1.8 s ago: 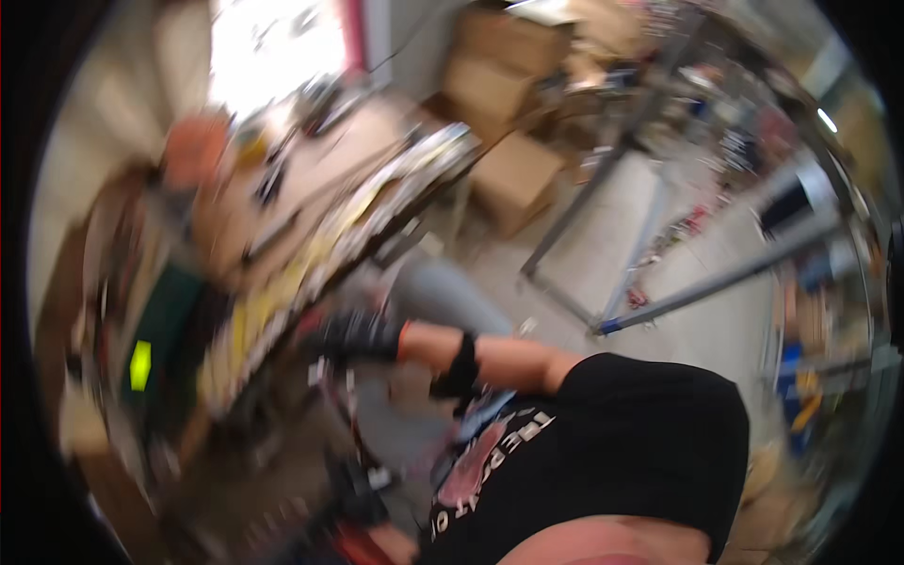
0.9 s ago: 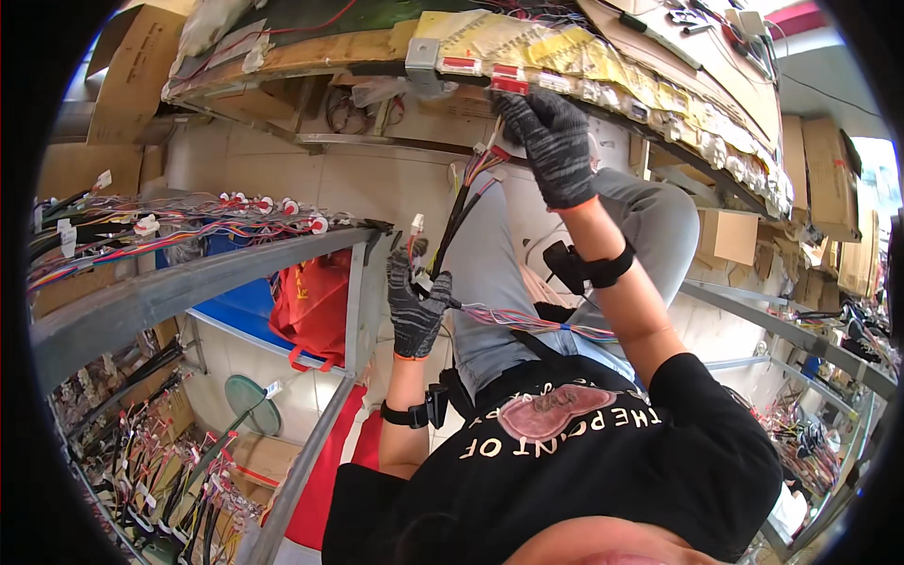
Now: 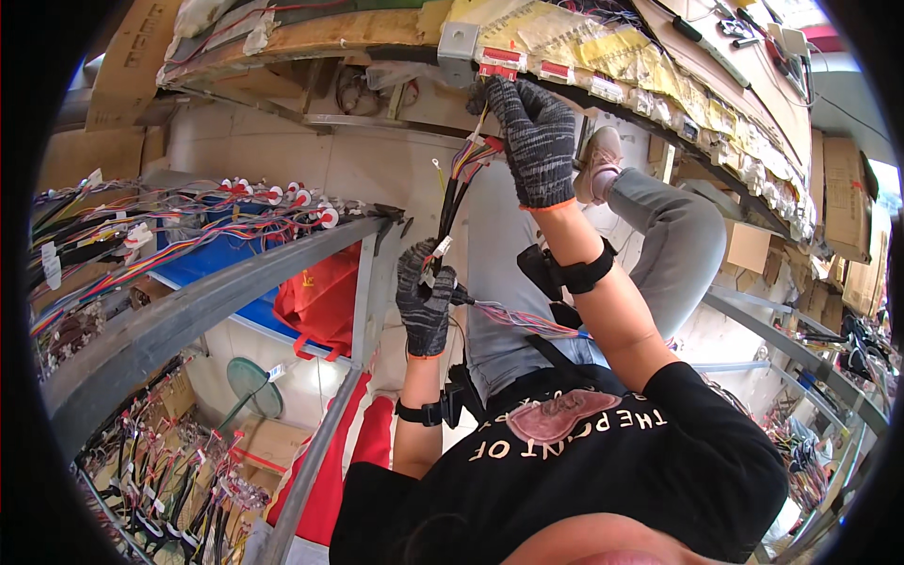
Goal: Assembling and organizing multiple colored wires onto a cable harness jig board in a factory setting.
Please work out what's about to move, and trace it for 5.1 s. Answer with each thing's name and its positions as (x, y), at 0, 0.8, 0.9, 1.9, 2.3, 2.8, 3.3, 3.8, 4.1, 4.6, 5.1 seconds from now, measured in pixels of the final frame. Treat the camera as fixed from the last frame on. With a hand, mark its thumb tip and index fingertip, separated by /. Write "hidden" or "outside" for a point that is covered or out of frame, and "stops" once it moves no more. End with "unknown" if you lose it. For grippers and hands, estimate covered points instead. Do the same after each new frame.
multicolored wire harness with connectors: (445, 268) (495, 290) (496, 287) (495, 260) (495, 258) (500, 256) (501, 268) (514, 275) (512, 272) (519, 267) (554, 273)
left hand: (446, 273)/(431, 249) (484, 273)/(497, 260) (488, 272)/(502, 259) (486, 251)/(489, 247) (486, 239)/(497, 226) (489, 240)/(500, 227) (491, 239)/(502, 226) (501, 239)/(512, 227) (497, 231)/(510, 219) (511, 230)/(517, 215) (541, 216)/(546, 207)
right hand: (497, 88)/(488, 92) (577, 181)/(560, 153) (576, 177)/(560, 151) (556, 151)/(535, 127) (553, 106)/(537, 102) (547, 102)/(533, 101) (551, 116)/(548, 91) (589, 120)/(575, 109) (601, 113)/(592, 113) (593, 114)/(588, 124) (626, 151)/(606, 144)

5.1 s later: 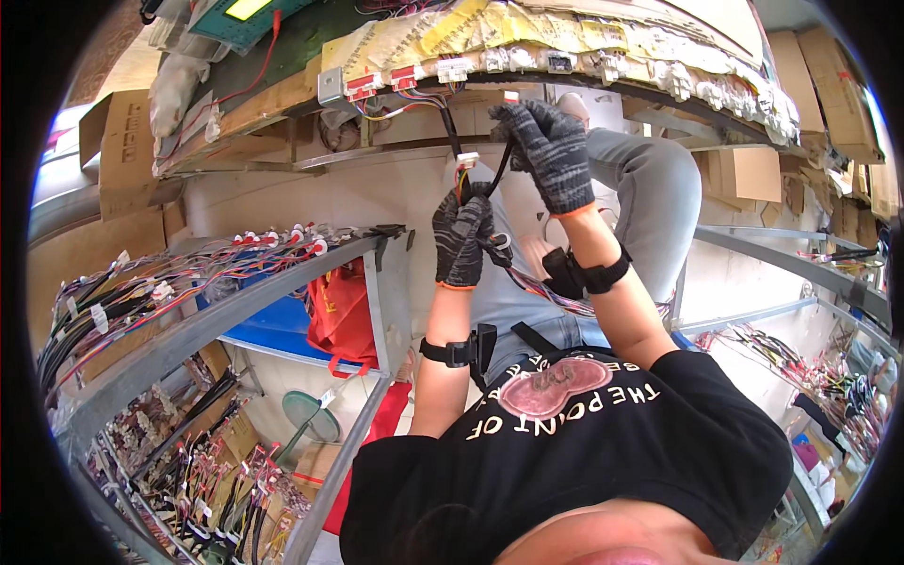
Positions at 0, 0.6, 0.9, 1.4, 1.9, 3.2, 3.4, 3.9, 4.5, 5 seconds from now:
multicolored wire harness with connectors: (493, 249) (500, 228) (515, 241) (518, 234) (517, 229) (563, 227) (604, 242) (635, 241) (587, 217) (621, 165)
left hand: (476, 199)/(481, 189) (458, 183)/(471, 172) (511, 163)/(536, 161) (526, 133)/(548, 120) (455, 205)/(467, 191) (623, 294)/(616, 271) (663, 296)/(645, 279) (629, 269)/(630, 234) (621, 177)/(620, 191) (570, 96)/(600, 121)
right hand: (511, 112)/(496, 113) (496, 79)/(485, 88) (535, 117)/(534, 108) (563, 100)/(557, 94) (554, 92)/(545, 95) (720, 227)/(701, 233) (662, 345)/(645, 338) (548, 301)/(541, 275) (647, 229)/(634, 222) (681, 231)/(692, 222)

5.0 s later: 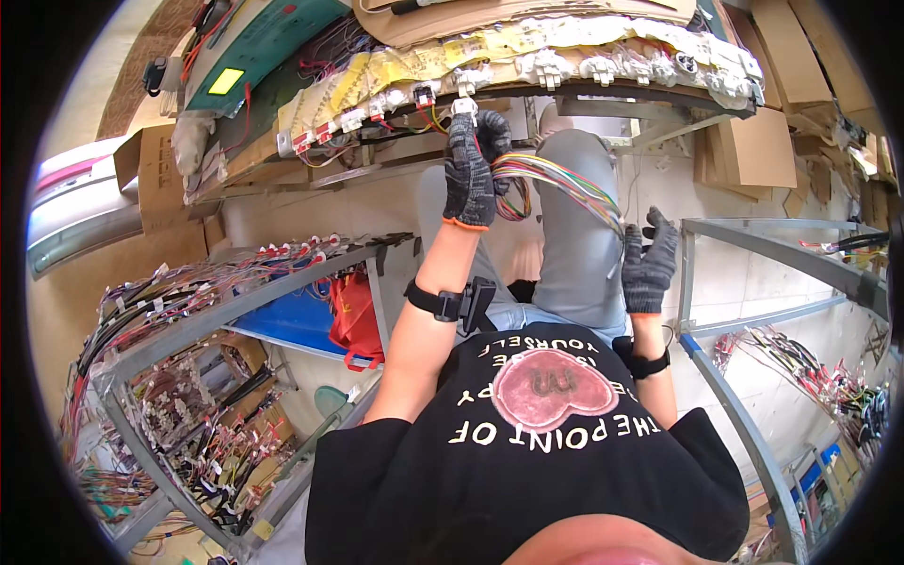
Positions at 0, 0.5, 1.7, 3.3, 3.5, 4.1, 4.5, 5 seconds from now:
multicolored wire harness with connectors: (525, 167) (529, 154) (514, 190) (579, 150) (594, 165) (515, 198) (496, 180) (496, 171)
left hand: (460, 112)/(496, 128) (465, 92)/(505, 110) (562, 211)/(553, 192) (520, 111)/(536, 88) (580, 120)/(559, 77) (634, 209)/(626, 196) (621, 197)/(605, 185) (623, 178)/(611, 168)
right hand: (634, 226)/(651, 214) (613, 180)/(567, 154) (623, 167)/(638, 146) (737, 200)/(712, 160) (685, 188)/(680, 185) (669, 209)/(655, 193) (641, 152)/(657, 147) (639, 111)/(630, 117)

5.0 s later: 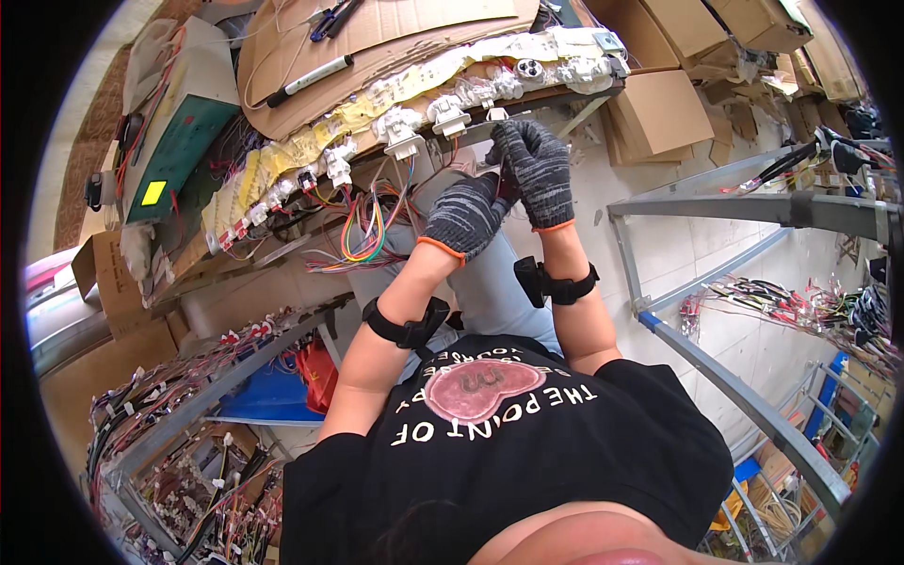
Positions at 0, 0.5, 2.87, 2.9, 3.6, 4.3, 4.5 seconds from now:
multicolored wire harness with connectors: (388, 226) (389, 225) (460, 214) (464, 216) (476, 200) stops
left hand: (509, 195)/(497, 189) (503, 198)/(501, 186) (575, 243)/(577, 229) (570, 247)/(576, 228) (545, 191)/(555, 190) (548, 183)/(560, 192) (532, 179)/(535, 169)
right hand: (501, 131)/(497, 137) (490, 133)/(508, 122) (610, 156)/(606, 143) (612, 152)/(612, 138) (624, 86)/(610, 96) (593, 129)/(590, 109) (595, 111)/(579, 111)

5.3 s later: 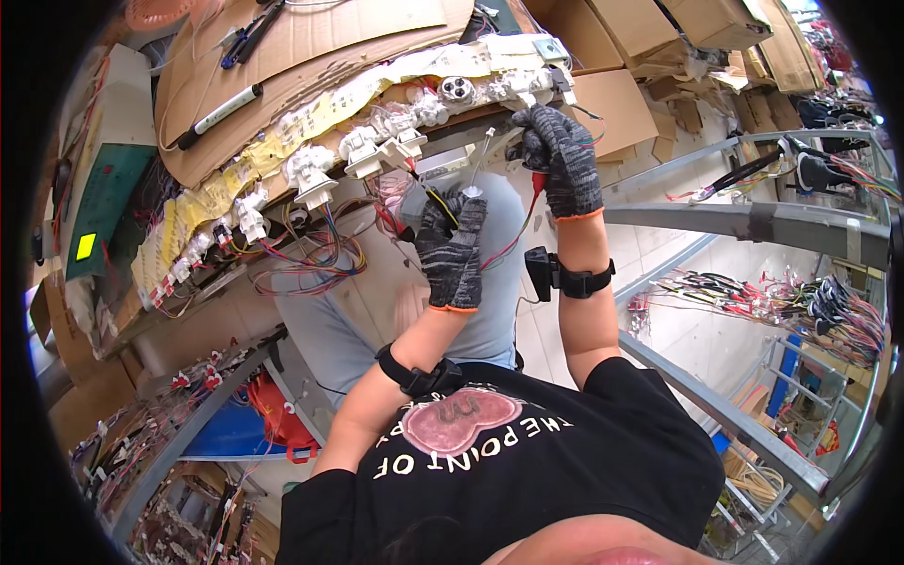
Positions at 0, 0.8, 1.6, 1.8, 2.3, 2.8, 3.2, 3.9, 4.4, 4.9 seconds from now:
multicolored wire harness with connectors: (395, 229) (393, 230) (393, 232) (392, 231) (388, 218) (377, 247) (369, 233) (352, 232) (360, 248) (364, 244)
left hand: (476, 205)/(466, 197) (479, 204)/(485, 205) (484, 178)/(486, 175) (484, 182)/(482, 176) (472, 217)/(468, 202) (462, 206)/(474, 198) (444, 197)/(441, 173) (477, 197)/(475, 165) (499, 208)/(480, 170) (508, 212)/(486, 173)
right hand: (535, 112)/(520, 120) (535, 109)/(515, 116) (510, 115)/(501, 110) (510, 113)/(501, 109) (505, 104)/(499, 103) (485, 171)/(497, 149) (448, 132)/(452, 136) (482, 127)/(494, 91) (484, 96)/(491, 69) (485, 102)/(487, 65)

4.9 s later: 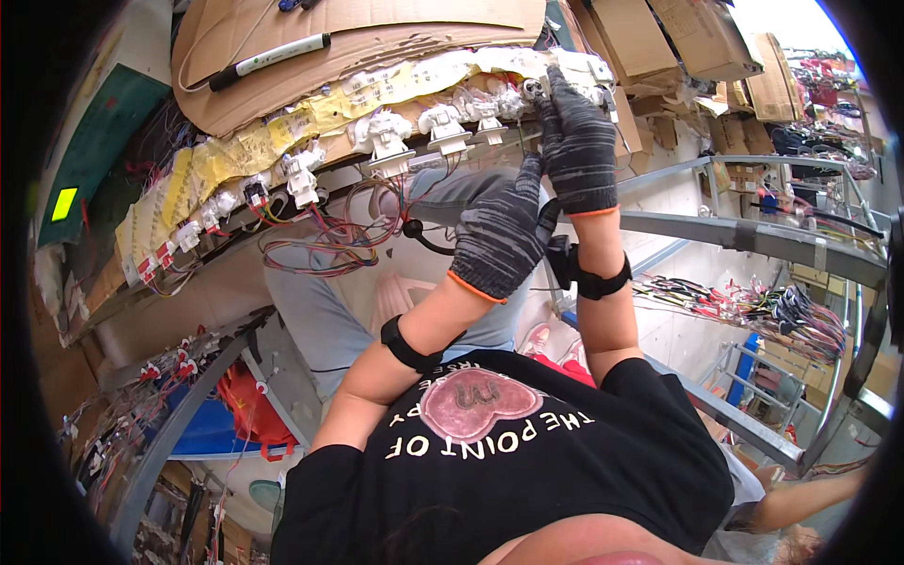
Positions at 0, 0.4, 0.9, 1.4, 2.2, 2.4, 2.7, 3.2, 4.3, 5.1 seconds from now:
multicolored wire harness with connectors: (403, 226) (374, 214) (362, 242) (358, 243) (349, 232) (359, 224) (354, 218) (337, 244) (337, 245) (356, 241)
left hand: (550, 207)/(531, 170) (464, 267)/(457, 242) (259, 231)/(248, 224) (248, 212)/(244, 212) (262, 239)/(255, 240) (244, 264)/(251, 268) (207, 278)/(207, 270) (203, 265)/(193, 262) (204, 239)/(201, 235) (214, 144)/(198, 120)
right hand: (542, 107)/(549, 74) (555, 88)/(555, 56) (548, 62)/(556, 58) (559, 81)/(555, 56) (553, 100)/(551, 62) (543, 112)/(550, 66) (549, 86)/(547, 57) (540, 94)/(555, 49) (552, 91)/(550, 52) (507, 163)/(498, 138)

